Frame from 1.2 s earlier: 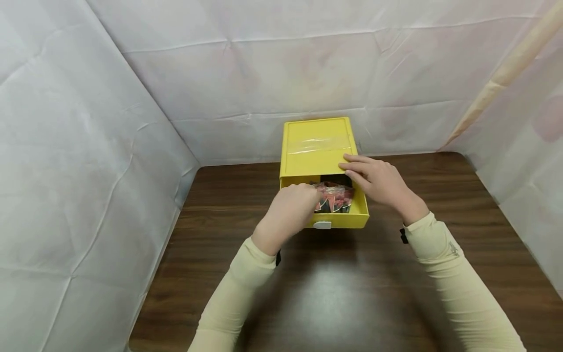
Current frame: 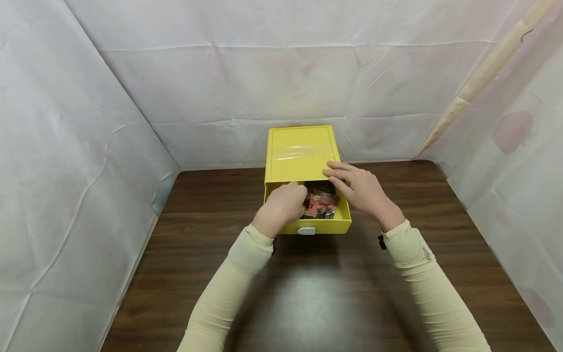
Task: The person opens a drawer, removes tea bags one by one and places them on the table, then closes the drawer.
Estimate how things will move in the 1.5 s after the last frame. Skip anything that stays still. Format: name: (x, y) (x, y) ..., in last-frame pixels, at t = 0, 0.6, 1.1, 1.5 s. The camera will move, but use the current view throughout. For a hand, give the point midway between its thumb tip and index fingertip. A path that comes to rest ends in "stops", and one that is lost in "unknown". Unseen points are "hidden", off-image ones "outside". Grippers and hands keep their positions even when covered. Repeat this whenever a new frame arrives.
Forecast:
red and black tea bag: (307, 202) (310, 190) (248, 176) (257, 173)
left hand: (301, 208) (301, 196) (242, 176) (252, 177)

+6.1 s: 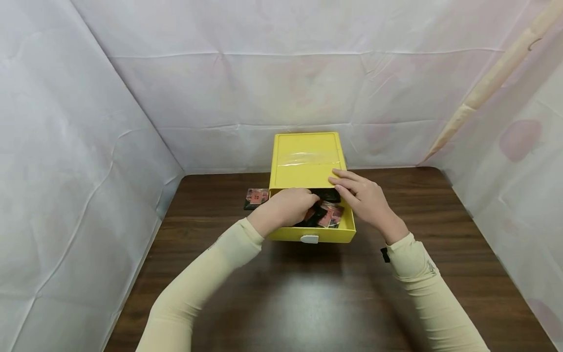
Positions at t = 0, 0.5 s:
left hand: (312, 212) (286, 187)

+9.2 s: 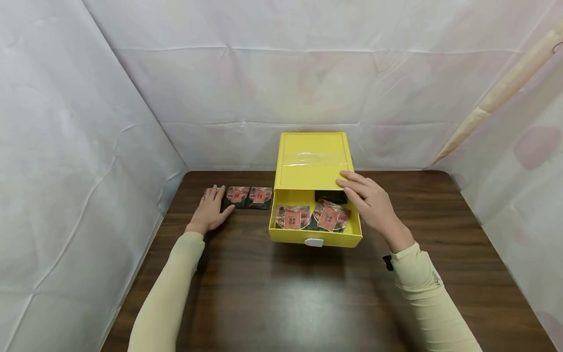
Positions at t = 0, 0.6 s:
left hand: (225, 196) (258, 198)

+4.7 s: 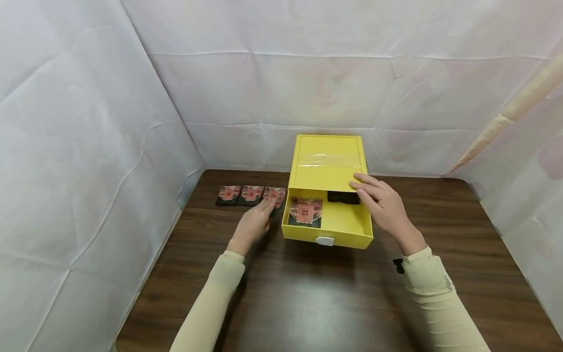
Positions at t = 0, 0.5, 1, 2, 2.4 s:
left hand: (270, 208) (274, 219) (278, 227) (267, 220) (290, 208)

